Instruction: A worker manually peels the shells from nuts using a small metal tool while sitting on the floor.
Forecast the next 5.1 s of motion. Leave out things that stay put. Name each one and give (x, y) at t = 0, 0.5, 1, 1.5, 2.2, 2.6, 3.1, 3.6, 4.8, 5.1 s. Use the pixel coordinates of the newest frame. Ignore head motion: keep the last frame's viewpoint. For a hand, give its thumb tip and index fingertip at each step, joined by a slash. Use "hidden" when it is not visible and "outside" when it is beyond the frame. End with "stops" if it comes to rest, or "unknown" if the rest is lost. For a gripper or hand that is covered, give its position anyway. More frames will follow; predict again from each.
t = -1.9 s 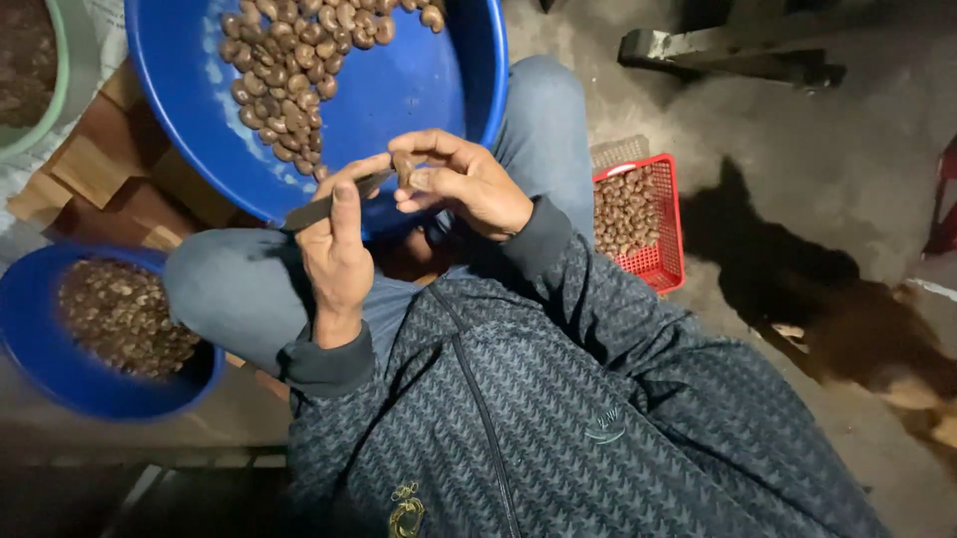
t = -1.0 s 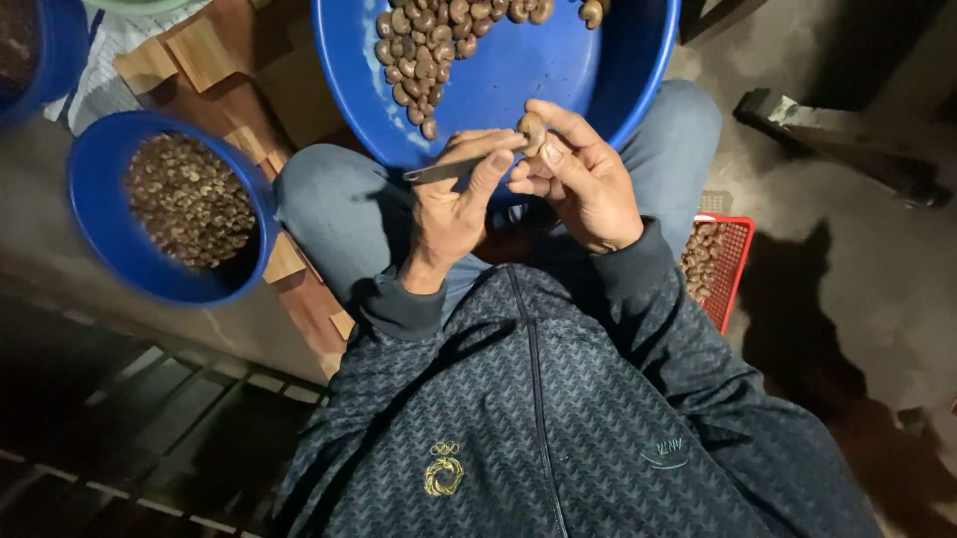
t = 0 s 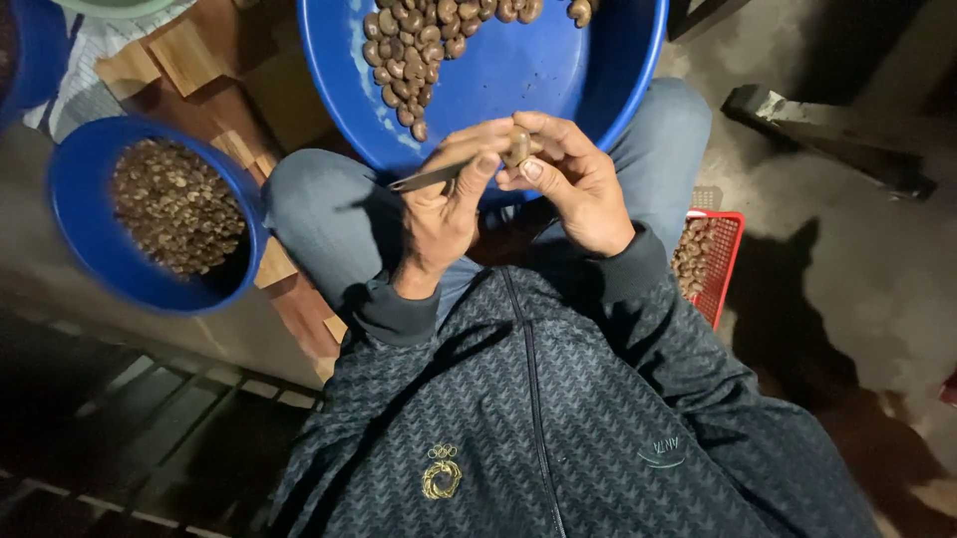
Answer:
small metal knife: (446, 172) (447, 167) (450, 163) (444, 165) (441, 149) (446, 147) (458, 150) (443, 144) (368, 135) (396, 123)
brown cashew nut: (517, 146) (521, 145) (523, 143) (513, 142) (508, 127) (502, 119) (516, 112) hidden hidden hidden
left hand: (497, 156)/(508, 141) (499, 152)/(515, 138) (497, 149)/(511, 134) (491, 151)/(501, 148) (465, 131)/(482, 114) (474, 130)/(486, 118) (498, 132)/(507, 127) (476, 122)/(491, 109) (391, 116)/(407, 85) (416, 106)/(448, 94)
right hand: (530, 163)/(524, 115) (536, 159)/(526, 116) (540, 156)/(523, 115) (529, 157)/(519, 119) (522, 149)/(510, 104) (527, 132)/(503, 101) (546, 119)/(506, 103) (575, 126)/(528, 127) (529, 20)/(541, 14) (520, 2)/outside

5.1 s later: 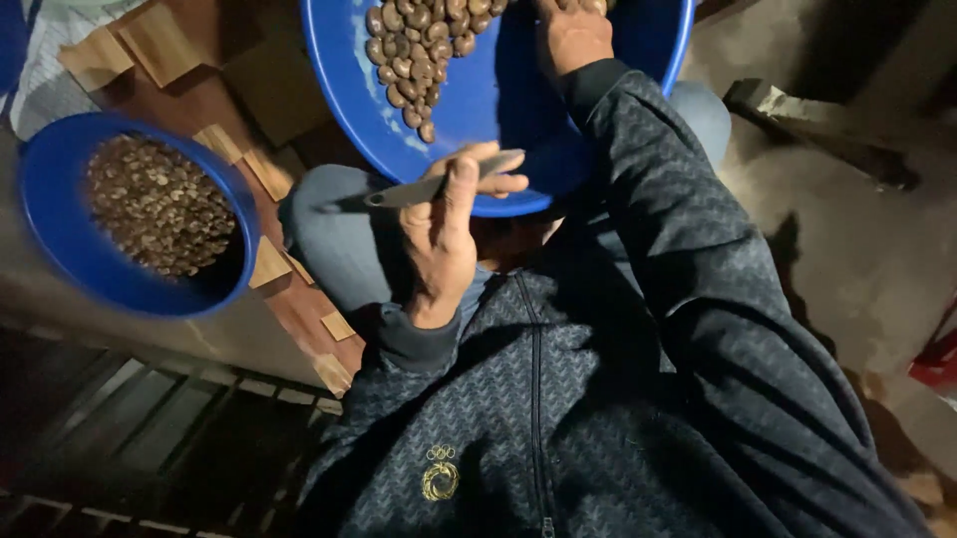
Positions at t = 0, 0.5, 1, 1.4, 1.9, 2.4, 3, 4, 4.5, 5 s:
small metal knife: (441, 182) (477, 185) (479, 208) (501, 210) (500, 214) (492, 211) (485, 203) (500, 215) (491, 217) (490, 217)
brown cashew nut: hidden hidden (562, 162) (555, 175) (549, 187) (554, 181) (553, 181) (563, 173) (559, 172) (551, 180)
left hand: (465, 168)/(494, 149) (506, 181)/(525, 163) (510, 190)/(529, 176) (536, 201)/(553, 195) (536, 201)/(557, 187) (531, 200)/(550, 188) (516, 193)/(535, 175) (534, 211)/(553, 197) (531, 216)/(547, 192) (531, 211)/(544, 188)
right hand: (545, 19)/outside (558, 35)/(562, 23) (572, 173)/(567, 154) (571, 185)/(551, 151) (564, 195)/(549, 155) (578, 182)/(551, 147) (583, 178)/(546, 147) (580, 185)/(552, 146) (572, 195)/(556, 144) (565, 205)/(556, 150)

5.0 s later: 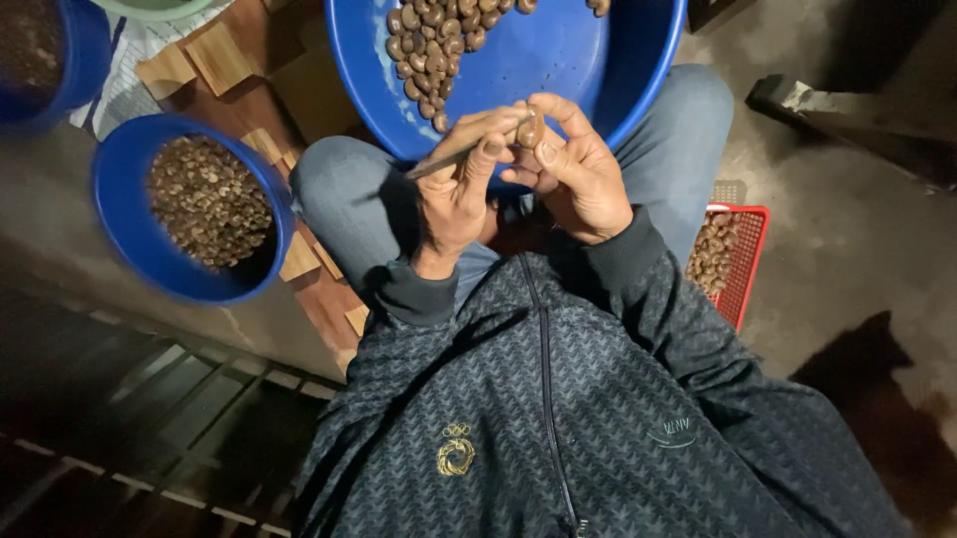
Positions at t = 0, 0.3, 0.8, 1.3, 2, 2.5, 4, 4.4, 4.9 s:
right hand: (543, 152)/(533, 100) (543, 152)/(533, 100) (548, 139)/(528, 102) (523, 162)/(531, 99) (520, 168)/(527, 108) (515, 169)/(522, 107) (550, 133)/(528, 92) (531, 142)/(516, 106) (533, 146)/(524, 102)

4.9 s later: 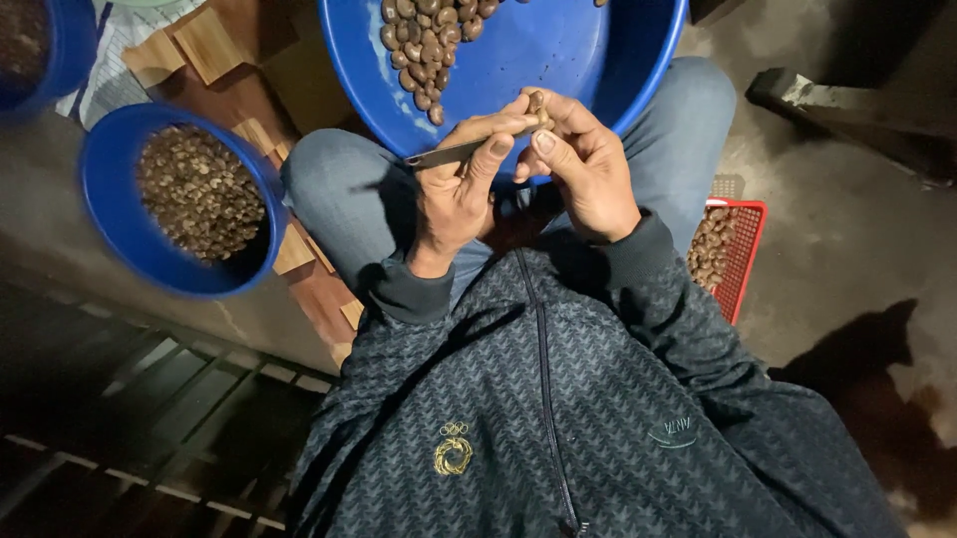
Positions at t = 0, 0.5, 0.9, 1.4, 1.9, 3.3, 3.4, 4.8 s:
small metal knife: (468, 148) (466, 149) (464, 147) (467, 150) (472, 148) (428, 130) (432, 130) (392, 118)
left hand: (511, 143)/(524, 121) (506, 143)/(521, 126) (504, 139)/(514, 118) (513, 144)/(520, 122) (516, 144)/(523, 122) (454, 113)/(472, 102) (459, 112)/(477, 101) (418, 107)/(432, 79)
right hand: (537, 140)/(528, 95) (552, 136)/(527, 99) (547, 142)/(526, 101) (545, 142)/(523, 101) (537, 148)/(531, 89) (795, 162)/(808, 138) (763, 203)/(757, 195) (433, 94)/(409, 54)

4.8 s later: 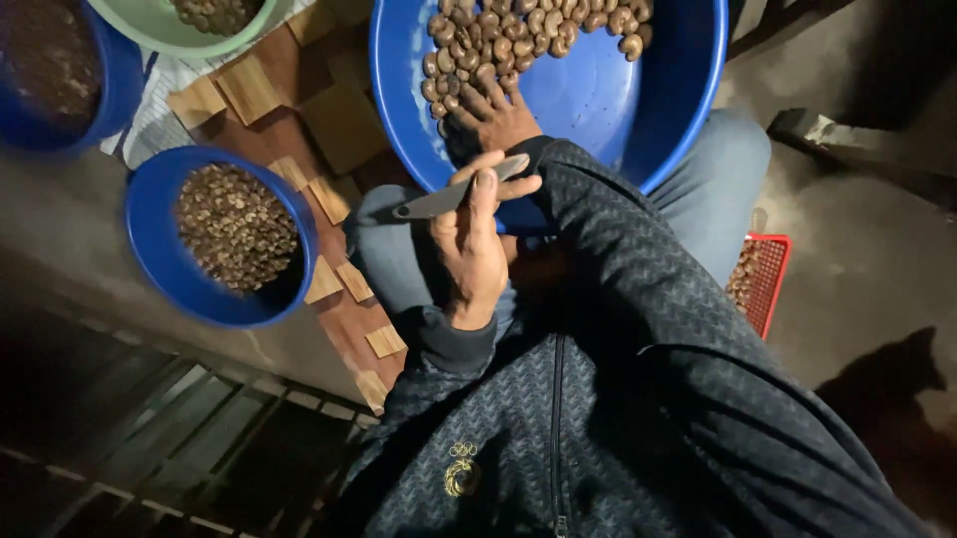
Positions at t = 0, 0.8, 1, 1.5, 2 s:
small metal knife: (461, 191) (511, 208) (524, 221) (518, 219) (526, 234)
brown cashew nut: hidden (600, 166) (596, 182) (598, 196) (603, 206)
left hand: (487, 182)/(500, 156) (552, 201)/(568, 183) (563, 217)/(579, 200) (560, 216)/(576, 199) (570, 232)/(584, 215)
right hand: (472, 138)/(451, 101) (605, 183)/(605, 150) (599, 203)/(600, 165) (596, 221)/(601, 173) (598, 226)/(598, 183)

